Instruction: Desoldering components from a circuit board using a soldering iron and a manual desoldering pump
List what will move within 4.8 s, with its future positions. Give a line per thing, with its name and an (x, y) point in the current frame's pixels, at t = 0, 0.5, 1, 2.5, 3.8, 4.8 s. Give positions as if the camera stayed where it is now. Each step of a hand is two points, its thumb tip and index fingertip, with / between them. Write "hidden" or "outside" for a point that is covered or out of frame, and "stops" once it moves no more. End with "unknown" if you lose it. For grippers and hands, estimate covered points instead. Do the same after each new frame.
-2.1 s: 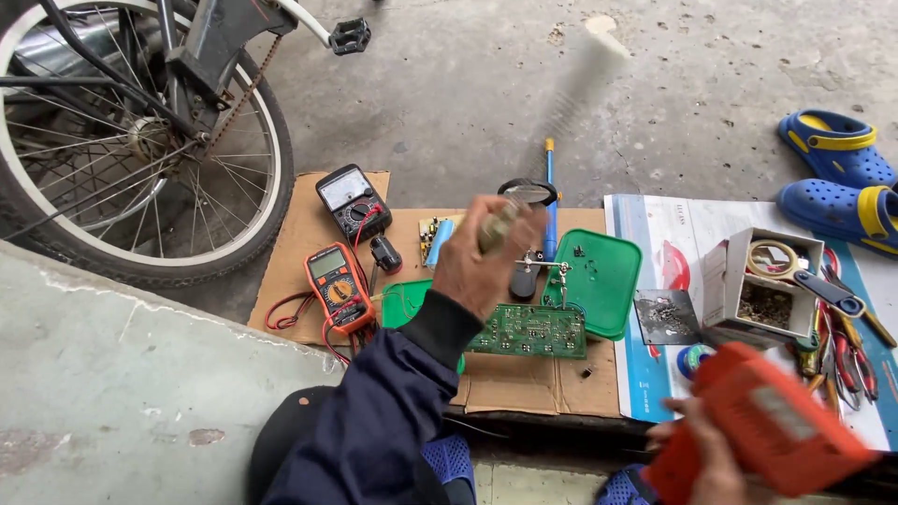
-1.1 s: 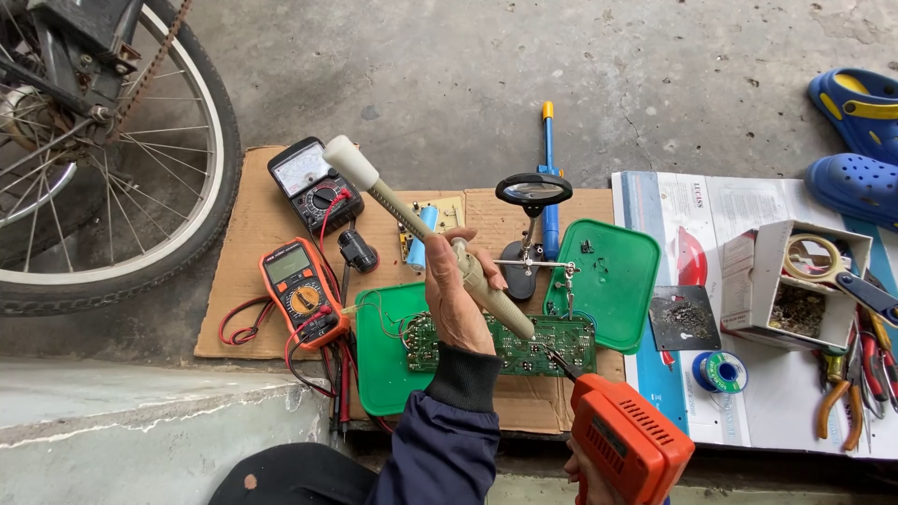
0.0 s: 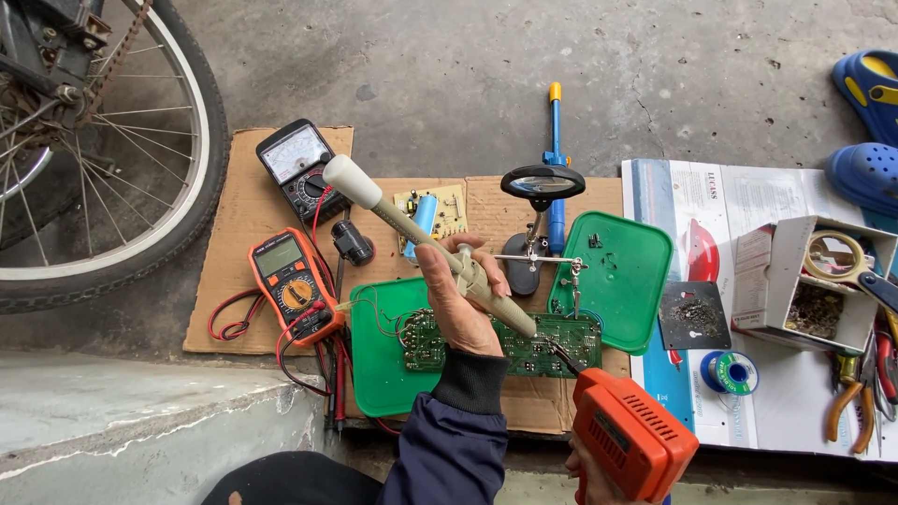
beige desoldering pump with white cap: (435, 251) (436, 252) (432, 249) (430, 249) (428, 242) (468, 215)
left hand: (421, 253)/(479, 245) (433, 250)/(481, 245) (427, 249)/(477, 244) (424, 243)/(474, 246) (430, 242)/(479, 238) (470, 211)/(515, 227)
right hand: (575, 437)/(628, 391) (577, 412)/(590, 413) (573, 434)/(622, 390) stops

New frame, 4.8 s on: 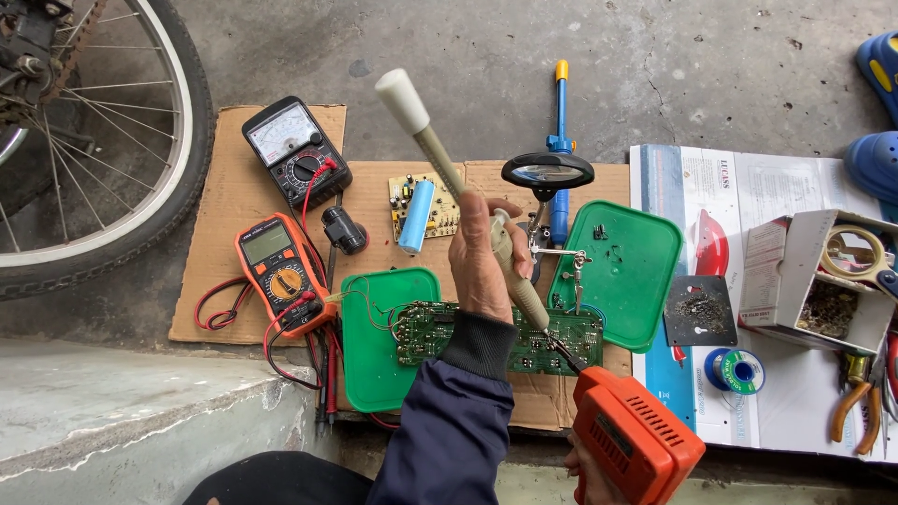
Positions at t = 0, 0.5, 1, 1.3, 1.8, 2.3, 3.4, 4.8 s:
beige desoldering pump with white cap: (466, 203) (521, 177) (538, 172) (546, 172) (648, 140) (640, 487) outside hidden
orange soldering gun: (634, 429) (634, 432) (629, 431) (623, 433) (737, 460) outside (768, 458) (803, 473)
left hand: (468, 200)/(516, 216) (526, 184)/(557, 212) (548, 181)/(570, 208) (556, 183)/(568, 226) (648, 208)/(640, 134) outside/(644, 457) (595, 495)/(578, 493) unknown
right hand: (572, 433)/(622, 387) (578, 428)/(594, 421) (573, 433)/(607, 398) (588, 328)/(616, 306) (651, 438)/(702, 419) (861, 434)/(815, 433) (697, 450)/(689, 437) (726, 452)/(715, 441)

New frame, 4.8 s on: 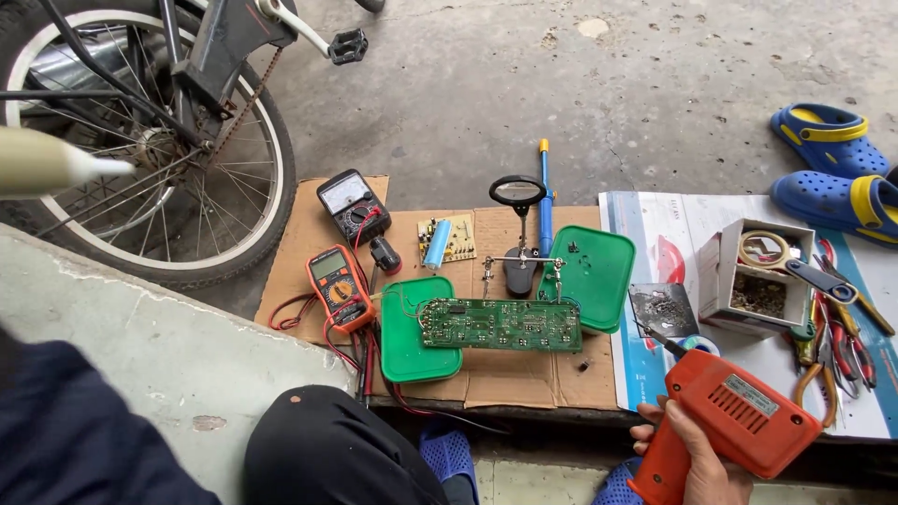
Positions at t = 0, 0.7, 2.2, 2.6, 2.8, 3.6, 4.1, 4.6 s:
beige desoldering pump with white cap: hidden (279, 115) (438, 237) (437, 241) (439, 242) (445, 248) stops
orange soldering gun: (734, 408) (655, 405) (621, 428) (620, 427) (623, 431) stops
right hand: (673, 396)/(670, 397) (598, 408)/(654, 373) (575, 428)/(608, 396) (571, 430)/(614, 397) (574, 439)/(622, 403) (580, 428)/(620, 405) stops

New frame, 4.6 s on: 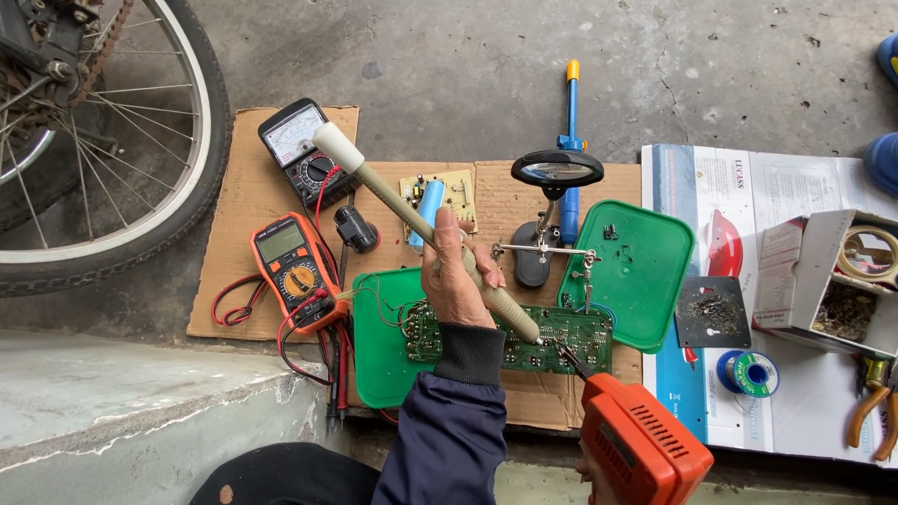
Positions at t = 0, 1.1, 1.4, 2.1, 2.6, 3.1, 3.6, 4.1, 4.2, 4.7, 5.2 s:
beige desoldering pump with white cap: (432, 236) (457, 226) (462, 224) (520, 195) (541, 197) (554, 196) (665, 151) (778, 495) outside outside outside
orange soldering gun: (641, 439) (640, 439) (642, 439) (642, 439) (638, 438) (638, 437) (764, 472) outside outside outside (823, 461)
left hand: (440, 217)/(471, 230) (474, 214)/(500, 225) (481, 212)/(506, 222) (553, 207)/(556, 223) (581, 204)/(572, 226) (596, 206)/(578, 232) (605, 221)/(674, 116) (696, 479)/(717, 449) outside/(684, 480) outside (653, 504)/(624, 497)
right hand: (586, 435)/(632, 402) (586, 437)/(635, 402) (588, 437)/(636, 402) (584, 440)/(637, 403) (585, 439)/(639, 405) (581, 437)/(631, 400) (666, 444)/(741, 404) outside outside (824, 477)/(797, 448) (734, 450)/(715, 427)

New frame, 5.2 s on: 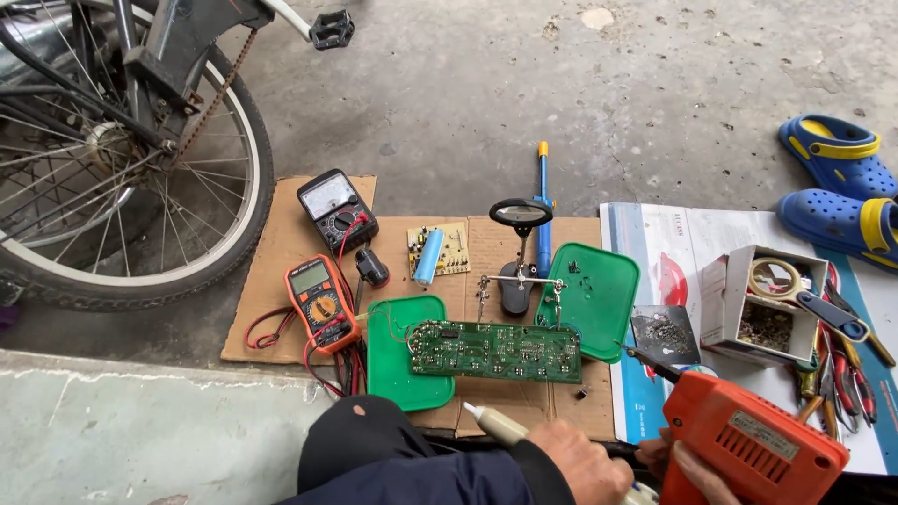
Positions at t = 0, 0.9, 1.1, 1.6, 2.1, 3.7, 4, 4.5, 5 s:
beige desoldering pump with white cap: (634, 494) (565, 328) (494, 246) (281, 288) (223, 337) (439, 244) (438, 250) stops
orange soldering gun: (748, 435) outside outside outside (846, 363) (649, 447) (635, 435) (626, 427) (629, 437)
left hand: (618, 481)/(597, 484) (586, 350)/(538, 334) (544, 284)/(522, 276) (260, 337)/(346, 251) (192, 305)/(240, 244) (445, 235)/(481, 248) (448, 235)/(480, 253) stops
right hand: (680, 432)/(667, 418) outside outside (854, 392)/(841, 390) (787, 375)/(781, 375) (610, 436)/(618, 444) (584, 446)/(587, 445) (584, 434)/(602, 404) (590, 439)/(610, 421)

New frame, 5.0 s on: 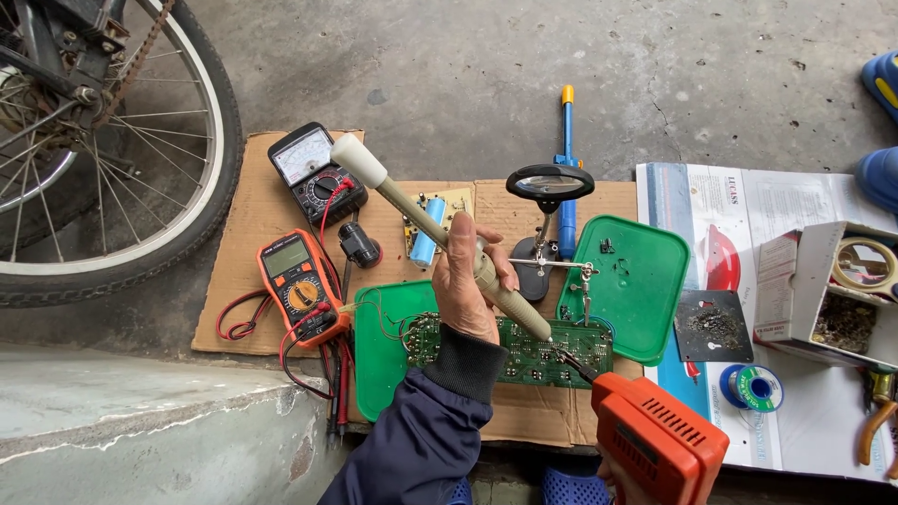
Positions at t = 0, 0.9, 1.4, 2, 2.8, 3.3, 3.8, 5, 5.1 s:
beige desoldering pump with white cap: (446, 241) (444, 241) (454, 237) (479, 224) (496, 225) (517, 215) (501, 208) (755, 496) (700, 493)
orange soldering gun: (657, 433) (657, 431) (659, 431) (656, 429) (657, 431) (659, 431) (688, 437) outside outside
left hand: (460, 223)/(497, 241) (457, 222)/(497, 243) (467, 222)/(507, 243) (502, 213)/(533, 240) (521, 211)/(548, 241) (553, 206)/(554, 241) (549, 218)/(543, 243) outside/(671, 453) (681, 495)/(626, 453)
right hand: (611, 433)/(635, 415) (611, 439)/(645, 407) (614, 435)/(646, 409) (601, 358)/(620, 336) (608, 438)/(637, 399) (613, 437)/(654, 408) (627, 439)/(639, 405) outside outside

